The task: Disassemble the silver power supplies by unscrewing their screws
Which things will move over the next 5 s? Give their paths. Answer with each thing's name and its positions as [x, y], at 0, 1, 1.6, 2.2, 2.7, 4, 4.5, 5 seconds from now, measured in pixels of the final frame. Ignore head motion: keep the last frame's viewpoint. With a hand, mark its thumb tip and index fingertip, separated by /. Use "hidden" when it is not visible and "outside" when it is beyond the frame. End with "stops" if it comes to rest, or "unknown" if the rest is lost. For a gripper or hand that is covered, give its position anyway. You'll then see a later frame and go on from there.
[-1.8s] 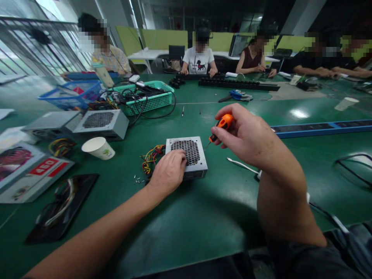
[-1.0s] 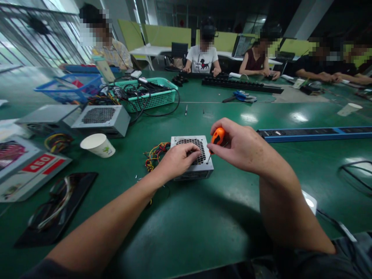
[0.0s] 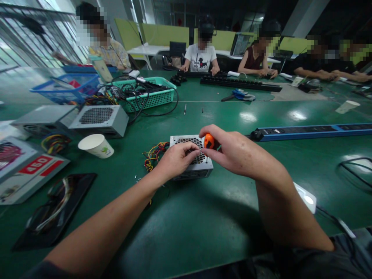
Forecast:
orange and black screwdriver: [208, 143] [216, 136] [212, 141] [211, 144] [220, 135] [189, 139] [220, 124] [219, 124]
left hand: [200, 151]/[200, 156] [200, 151]/[200, 153] [200, 151]/[202, 152] [198, 151]/[202, 150] [199, 149]/[201, 147] [184, 138]/[188, 134] [194, 148]/[195, 147] [196, 151]/[199, 150]
right hand: [205, 151]/[200, 140] [211, 143]/[211, 134] [206, 150]/[206, 141] [206, 152]/[205, 143] [212, 142]/[214, 132] [186, 148]/[185, 128] [212, 130]/[216, 109] [213, 131]/[216, 111]

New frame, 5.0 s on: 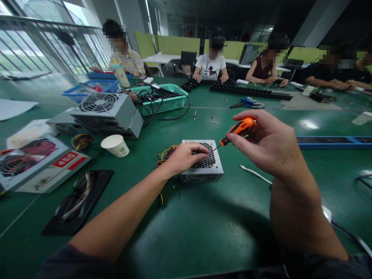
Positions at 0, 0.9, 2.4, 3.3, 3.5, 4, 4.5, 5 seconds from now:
orange and black screwdriver: [235, 133] [233, 136] [225, 147] [225, 146] [224, 146] [226, 145] [225, 149] [228, 148]
left hand: [208, 156]/[210, 155] [209, 156]/[211, 156] [217, 167]/[220, 171] [215, 167]/[218, 170] [215, 166]/[217, 169] [213, 166]/[217, 169] [214, 166]/[218, 168] [216, 169]/[219, 169]
right hand: [229, 138]/[232, 121] [231, 145]/[227, 117] [223, 152]/[211, 135] [225, 151]/[214, 136] [227, 151]/[214, 132] [224, 150]/[214, 133] [225, 149]/[213, 140] [225, 150]/[216, 137]

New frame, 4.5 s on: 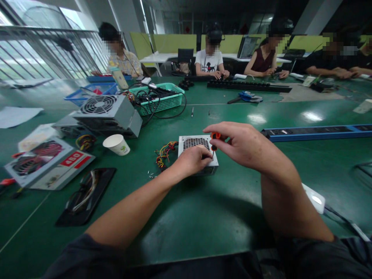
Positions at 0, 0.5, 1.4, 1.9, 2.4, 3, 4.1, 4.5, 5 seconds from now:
orange and black screwdriver: [215, 140] [217, 139] [213, 143] [216, 142] [215, 142] [216, 141] [215, 144] [223, 140] [228, 127]
left hand: [209, 159]/[213, 161] [211, 161]/[214, 161] [209, 167]/[213, 160] [210, 167]/[213, 160] [210, 167]/[213, 160] [210, 167]/[213, 161] [209, 167]/[214, 159] [210, 167]/[213, 159] [186, 142]/[188, 139]
right hand: [214, 140]/[204, 133] [215, 142]/[206, 130] [208, 147]/[201, 138] [210, 146]/[205, 137] [209, 147]/[205, 139] [210, 144]/[208, 137] [213, 146]/[201, 133] [214, 140]/[214, 131] [221, 129]/[226, 115]

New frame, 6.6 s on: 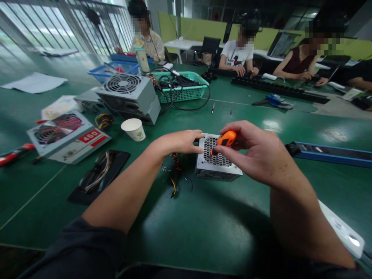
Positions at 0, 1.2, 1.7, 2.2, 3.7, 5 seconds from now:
orange and black screwdriver: [223, 143] [208, 180] [216, 146] [215, 150] [221, 141] [212, 158]
right hand: [218, 150]/[219, 136] [212, 181]/[199, 176] [216, 152]/[208, 137] [214, 156]/[205, 143] [216, 147]/[216, 134] [211, 165]/[205, 157]

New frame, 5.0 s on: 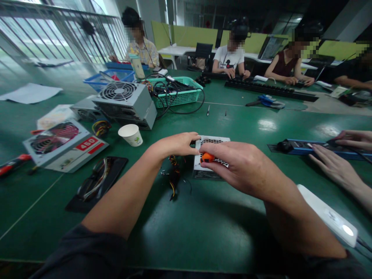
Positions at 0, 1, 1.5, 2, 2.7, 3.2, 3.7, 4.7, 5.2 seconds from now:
orange and black screwdriver: [207, 158] [215, 145] [209, 155] [207, 155] [207, 153] [209, 150] [220, 142] [252, 126] [240, 139]
left hand: [200, 153]/[204, 146] [201, 154]/[204, 145] [200, 153]/[202, 146] [201, 153]/[202, 147] [202, 153]/[202, 147] [202, 153]/[202, 146] [201, 153]/[205, 144] [180, 140]/[181, 136] [163, 150]/[164, 147]
right hand: [206, 165]/[200, 158] [211, 152]/[209, 141] [209, 160]/[202, 153] [208, 160]/[200, 150] [207, 158]/[201, 149] [208, 156]/[203, 145] [218, 148]/[215, 134] [254, 130]/[251, 120] [239, 139]/[241, 139]

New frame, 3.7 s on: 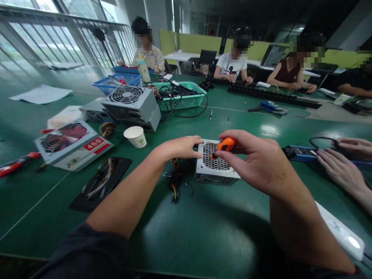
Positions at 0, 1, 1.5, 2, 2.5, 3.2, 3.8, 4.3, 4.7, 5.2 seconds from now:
orange and black screwdriver: [224, 146] [255, 132] [243, 144] [247, 145] [243, 145] [252, 129] [242, 129] [239, 133] [238, 135] [236, 136]
left hand: [204, 156]/[208, 147] [183, 143]/[184, 139] [166, 152]/[167, 149] [172, 164]/[170, 162] [170, 162]/[171, 162] [174, 139]/[175, 138] [206, 153]/[209, 151] [207, 155]/[208, 154] stops
right hand: [222, 152]/[219, 138] [257, 135]/[254, 125] [242, 143]/[244, 143] [246, 145]/[249, 145] [243, 146]/[245, 145] [251, 131]/[254, 121] [243, 132]/[245, 115] [240, 136]/[240, 122] [239, 140]/[237, 125] [238, 142]/[237, 126]

